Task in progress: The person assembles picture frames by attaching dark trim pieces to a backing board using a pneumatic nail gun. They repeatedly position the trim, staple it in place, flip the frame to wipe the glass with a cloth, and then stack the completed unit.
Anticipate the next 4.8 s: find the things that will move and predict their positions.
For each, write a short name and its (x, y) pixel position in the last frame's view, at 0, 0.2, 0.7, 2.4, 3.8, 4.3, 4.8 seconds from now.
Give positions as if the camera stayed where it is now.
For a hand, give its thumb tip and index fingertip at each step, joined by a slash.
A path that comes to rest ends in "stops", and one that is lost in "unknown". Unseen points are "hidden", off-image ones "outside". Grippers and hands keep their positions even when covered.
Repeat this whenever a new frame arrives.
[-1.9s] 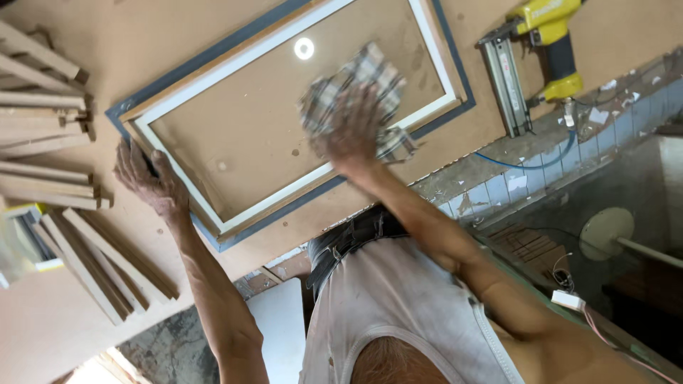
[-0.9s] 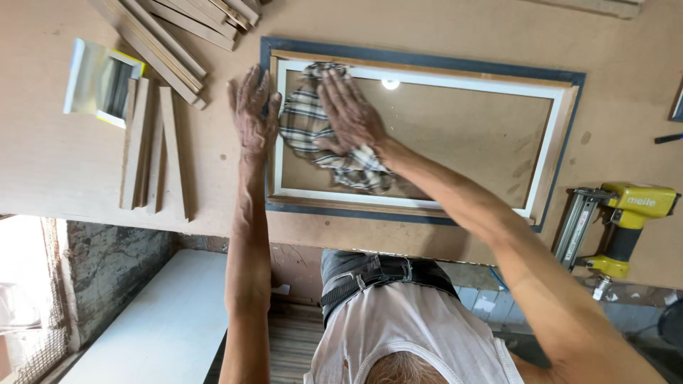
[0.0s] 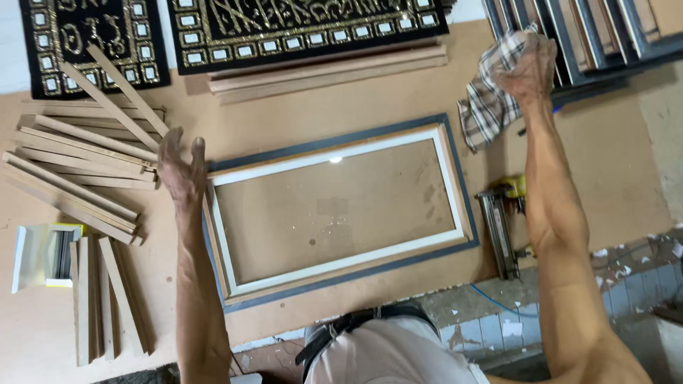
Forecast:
black and gold calligraphy board with brown back: (309, 21) (309, 21) (299, 44) (290, 75) (290, 79) (287, 76) (324, 80)
left hand: (201, 120)/(177, 112) (179, 30)/(147, 17) (136, 25)/(144, 48) (145, 59)/(144, 59) (146, 72)/(158, 87) (143, 71)/(152, 89) (133, 107)/(161, 111)
right hand: (505, 58)/(522, 28) (442, 15)/(450, 4) (453, 26)/(462, 18) (385, 60)/(390, 57) (389, 58)/(389, 62) (432, 71)/(431, 79) (521, 16)/(471, 28)

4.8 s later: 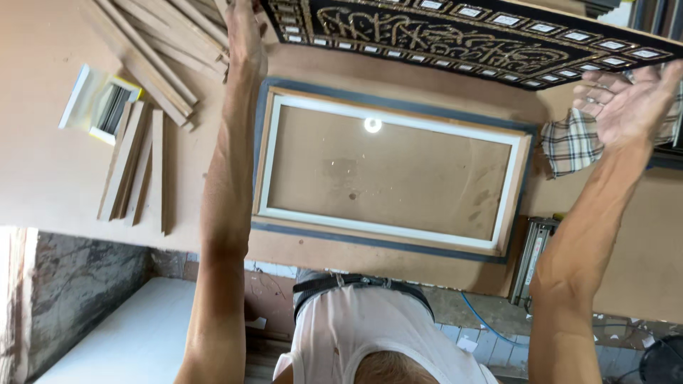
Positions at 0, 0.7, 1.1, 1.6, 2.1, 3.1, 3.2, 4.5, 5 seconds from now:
black and gold calligraphy board with brown back: (443, 41) (379, 184) (379, 171) (381, 173) (381, 190) (380, 170) (380, 171) (368, 185) (368, 185)
yellow pneumatic nail gun: (537, 256) (537, 256) (537, 256) (537, 256) (537, 256) (537, 256) (537, 256) (568, 281) (534, 295)
left hand: outside/(265, 4) (253, 183)/(244, 160) (255, 170)/(247, 148) (274, 127)/(259, 100) (284, 106)/(298, 95) (284, 229)/(254, 197) (284, 230)/(253, 198) unknown
right hand: outside/(620, 48) (494, 229)/(516, 206) (483, 223)/(514, 205) (484, 255)/(511, 228) (474, 265)/(503, 241) (492, 170)/(519, 122) (491, 171)/(520, 121) (549, 304)/(553, 287) (536, 322)/(541, 290)

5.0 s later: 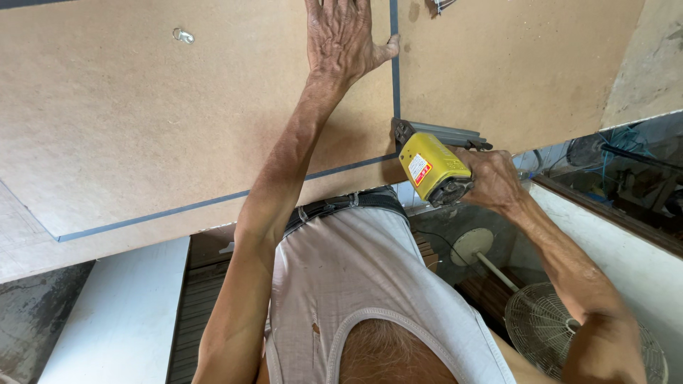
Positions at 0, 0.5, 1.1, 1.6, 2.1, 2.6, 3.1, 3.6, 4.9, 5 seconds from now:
yellow pneumatic nail gun: (438, 162) (440, 152) (439, 78) (468, 73) (404, 43) (397, 13) (319, 17) (229, 18) outside outside
right hand: (448, 184)/(450, 149) (452, 178)/(457, 141) (452, 116)/(461, 77) (469, 116)/(471, 99) (420, 55)/(415, 27) (424, 45)/(420, 17) (376, 67)/(372, 35) (322, 60)/(319, 29) (143, 63)/(129, 27) (140, 61)/(128, 24)

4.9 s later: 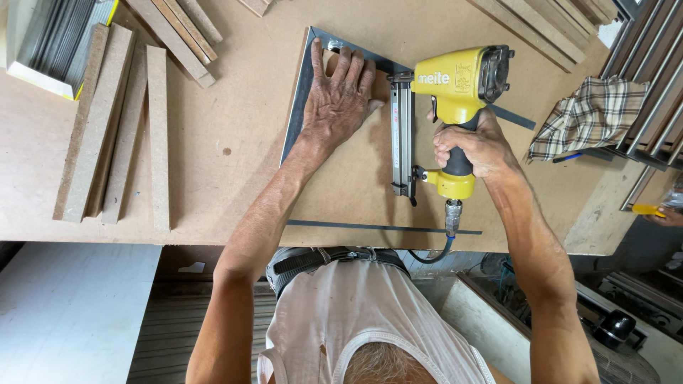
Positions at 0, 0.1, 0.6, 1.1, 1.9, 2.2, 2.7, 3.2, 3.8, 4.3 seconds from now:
yellow pneumatic nail gun: (448, 117) (449, 117) (412, 121) (359, 128) (327, 214) (333, 225) (376, 254) (398, 262) (441, 268) (473, 275)
left hand: (382, 103)/(369, 63) (381, 103)/(369, 63) (343, 114)/(310, 68) (332, 128)/(314, 97) (317, 181)/(296, 160) (316, 176)/(297, 157) (315, 211)/(325, 182) (311, 203)/(321, 182) (367, 211)/(389, 199) (380, 216)/(395, 198)
right hand: (439, 143)/(433, 119) (439, 141)/(434, 118) (420, 138)/(408, 113) (393, 134)/(381, 110) (378, 204)/(360, 178) (380, 211)/(367, 186) (390, 260)/(388, 251) (401, 271)/(402, 264) (420, 282)/(420, 275) (447, 289)/(446, 268)

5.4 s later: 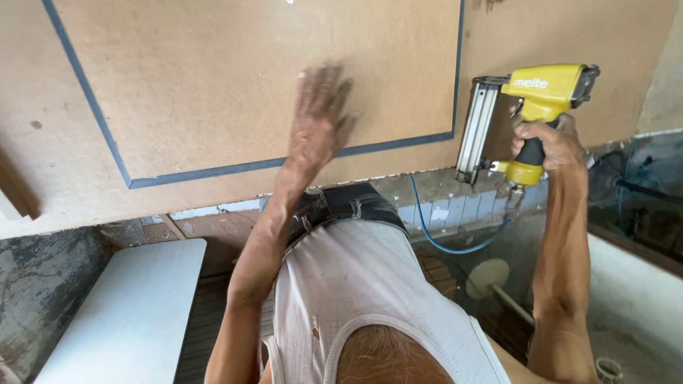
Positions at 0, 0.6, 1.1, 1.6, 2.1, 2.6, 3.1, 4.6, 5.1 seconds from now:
black and gold calligraphy board with brown back: (272, 64) (289, 69) (370, 79) (512, 8) outside outside outside hidden hidden
glazed picture frame with dark back trim: (272, 64) (289, 69) (369, 84) (484, 29) outside outside outside hidden hidden
yellow pneumatic nail gun: (528, 119) (516, 57) stops
small bunch of short wooden strips: (11, 192) (11, 192) (11, 192) (11, 192) (11, 192) (11, 192) (11, 192) outside outside
left hand: (355, 114)/(343, 80) (69, 34)/(99, 69) (131, 148)/(156, 116) outside outside (368, 75)/(354, 33) (349, 105)/(337, 74) outside outside
right hand: (523, 128)/(521, 110) (448, 58)/(445, 46) (588, 154)/(613, 154) (557, 141)/(560, 140) outside outside outside (299, 39)/(298, 37) outside

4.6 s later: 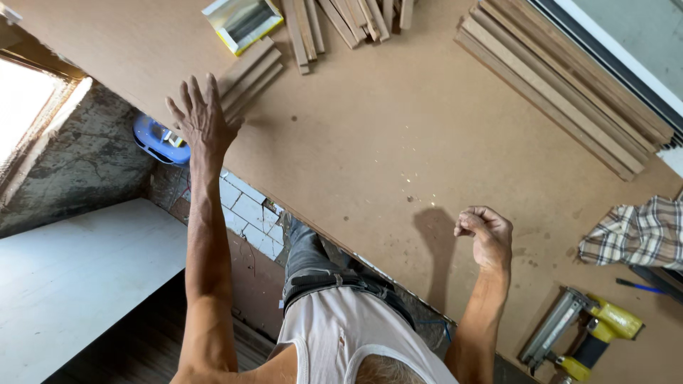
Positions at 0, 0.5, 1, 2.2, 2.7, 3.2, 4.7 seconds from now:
large loose pile of short wooden strips: (347, 21) (347, 21) (355, 8) (351, 21) stops
bundle of short wooden strips: (240, 77) (225, 86) (225, 86) (244, 91) (224, 95) (206, 108) (208, 107)
small bunch of short wooden strips: (251, 92) (240, 103) (240, 103) (267, 95) (260, 108) (272, 120) (285, 134)
left hand: (243, 118)/(209, 73) (354, 21)/outside (358, 39)/(325, 7) (270, 124)/(239, 88) (272, 103)/(245, 78) (242, 106)/(244, 98) (242, 106)/(244, 97)
right hand: (466, 215)/(465, 212) (407, 17)/(435, 2) (378, 2)/outside (495, 189)/(502, 179) (384, 124)/(388, 112) (275, 128)/(280, 84) (302, 134)/(294, 113)

